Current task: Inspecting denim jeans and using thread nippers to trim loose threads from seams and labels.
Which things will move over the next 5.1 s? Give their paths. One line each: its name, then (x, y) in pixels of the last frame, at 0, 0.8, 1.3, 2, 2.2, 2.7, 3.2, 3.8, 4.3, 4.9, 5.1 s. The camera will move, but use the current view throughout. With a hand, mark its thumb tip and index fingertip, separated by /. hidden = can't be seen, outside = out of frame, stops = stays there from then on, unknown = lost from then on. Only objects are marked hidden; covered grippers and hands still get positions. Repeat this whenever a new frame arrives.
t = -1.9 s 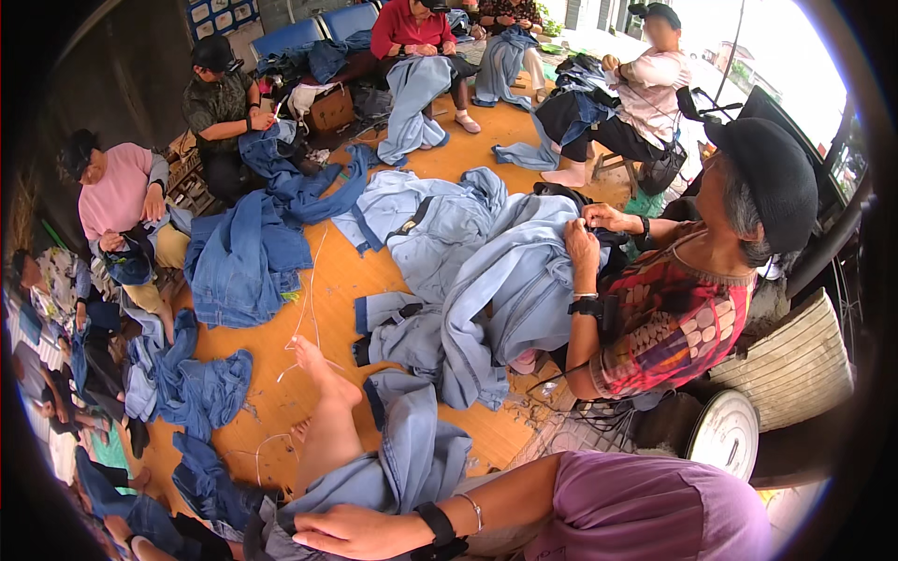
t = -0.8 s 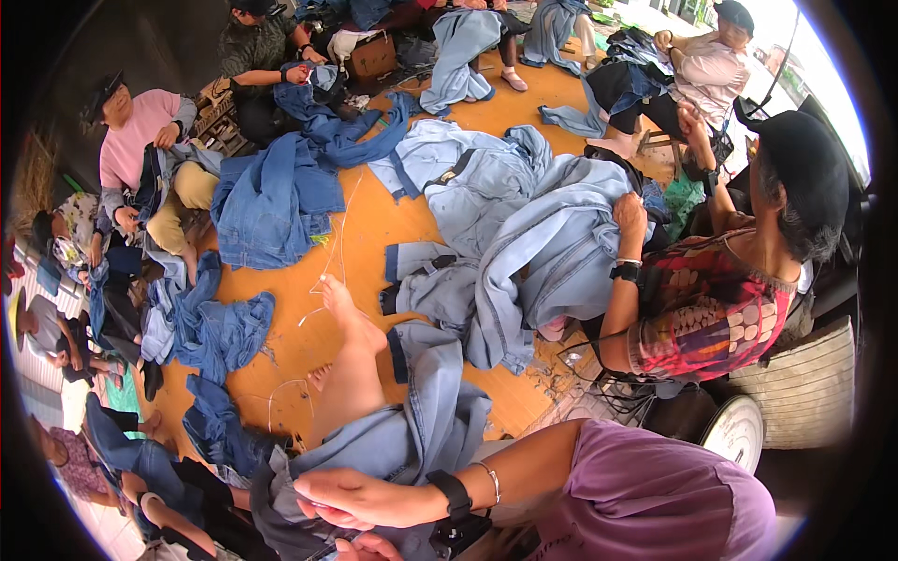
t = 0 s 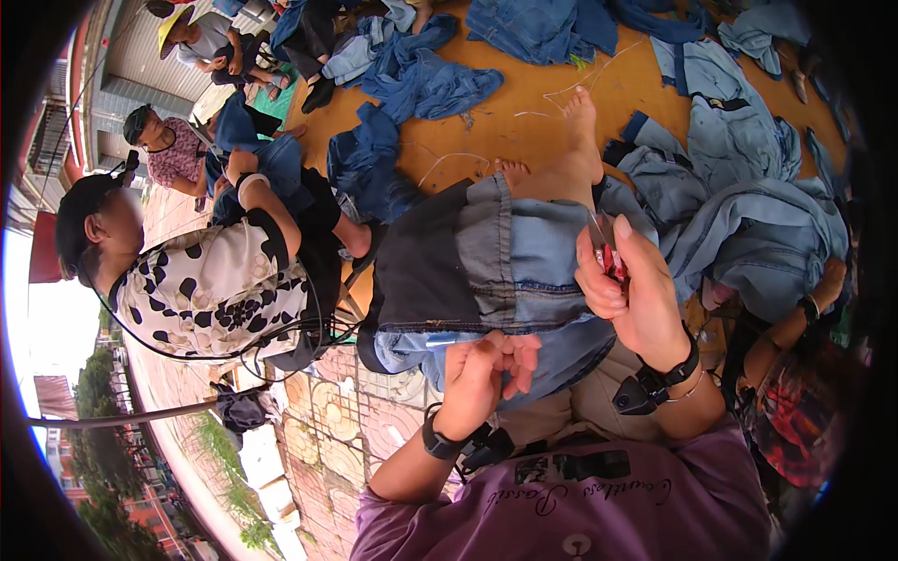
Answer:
light blue jeans with black waistband: (498, 280) (495, 272) (496, 271) (501, 265) (501, 269) (497, 290) (513, 308) (505, 316) (501, 312) (499, 304) (490, 307)
red thread nippers: (608, 255) (559, 301) (557, 294) (591, 281) (575, 302) (630, 317) (652, 319) (601, 269) (589, 274) (598, 227) (612, 252)
left hand: (489, 334)/(533, 347) (506, 336)/(537, 363) (510, 331)/(539, 362) (512, 327)/(542, 346) (524, 329)/(546, 356) (446, 385)/(449, 393) (407, 369)/(409, 375) (482, 353)/(463, 361) (478, 334)/(458, 337) (414, 353)/(373, 343) (386, 342)/(353, 340)
right hand: (624, 217)/(588, 261) (541, 314)/(541, 294) (541, 313)/(544, 293) (564, 294)/(570, 276) (552, 333)/(558, 296) (599, 332)/(607, 319) (622, 327)/(630, 316) (558, 265)/(572, 266) (554, 258)/(564, 246) (581, 219)/(591, 205) (591, 244)/(599, 235)

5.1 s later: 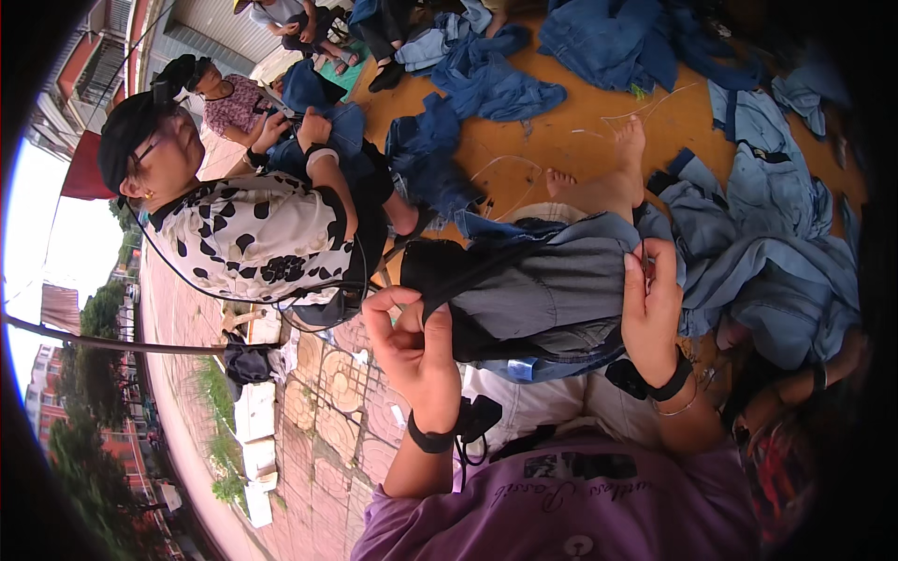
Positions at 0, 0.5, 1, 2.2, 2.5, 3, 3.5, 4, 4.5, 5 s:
light blue jeans with black waistband: (540, 292) (550, 290) (541, 305) (536, 319) (545, 317) (542, 327) (545, 321) (544, 320) (522, 331) (554, 278)
red thread nippers: (647, 266) (656, 235) (618, 325) (640, 331) (641, 334) (650, 327) (659, 314) (661, 346) (666, 307) hidden
left hand: (445, 306)/(417, 298) (499, 332)/(471, 286) (491, 332)/(462, 292) (431, 305)/(432, 301) (484, 322)/(464, 314) (455, 324)/(458, 333) (477, 351)/(450, 311) (457, 379)/(428, 341) (413, 335)/(394, 315) (414, 247)/(398, 229)
right hand: (630, 256)/(638, 250) (634, 225)/(643, 222) (581, 329)/(613, 294) (616, 353)/(626, 340) (610, 333)/(619, 324) (626, 318)/(633, 313) (632, 304)/(639, 297) (624, 351)/(648, 321) (638, 304)/(645, 291) (676, 186)/(674, 174)

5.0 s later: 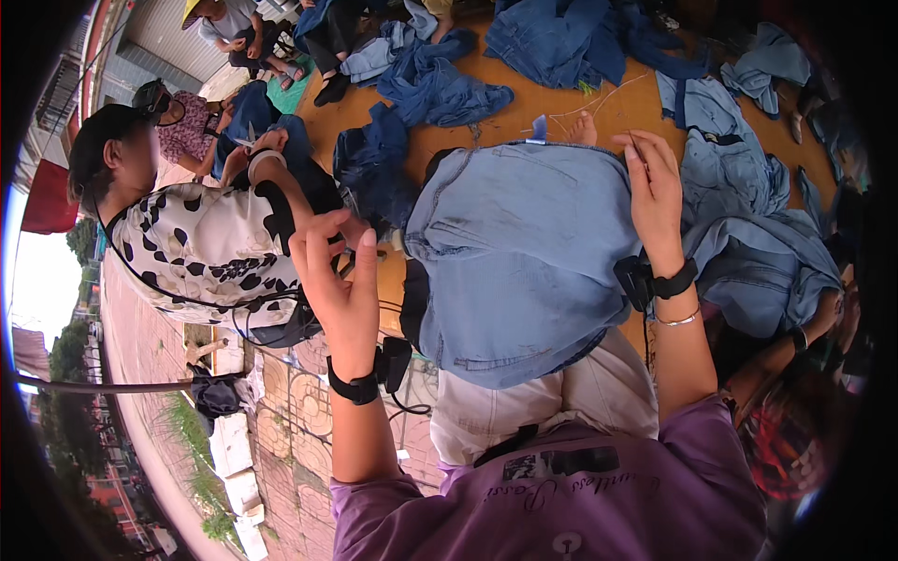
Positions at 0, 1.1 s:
light blue jeans with black waistband: (516, 259) (495, 264)
left hand: (367, 233)/(350, 215) (363, 331)/(356, 319)
right hand: (630, 151)/(627, 141) (613, 193)/(617, 191)

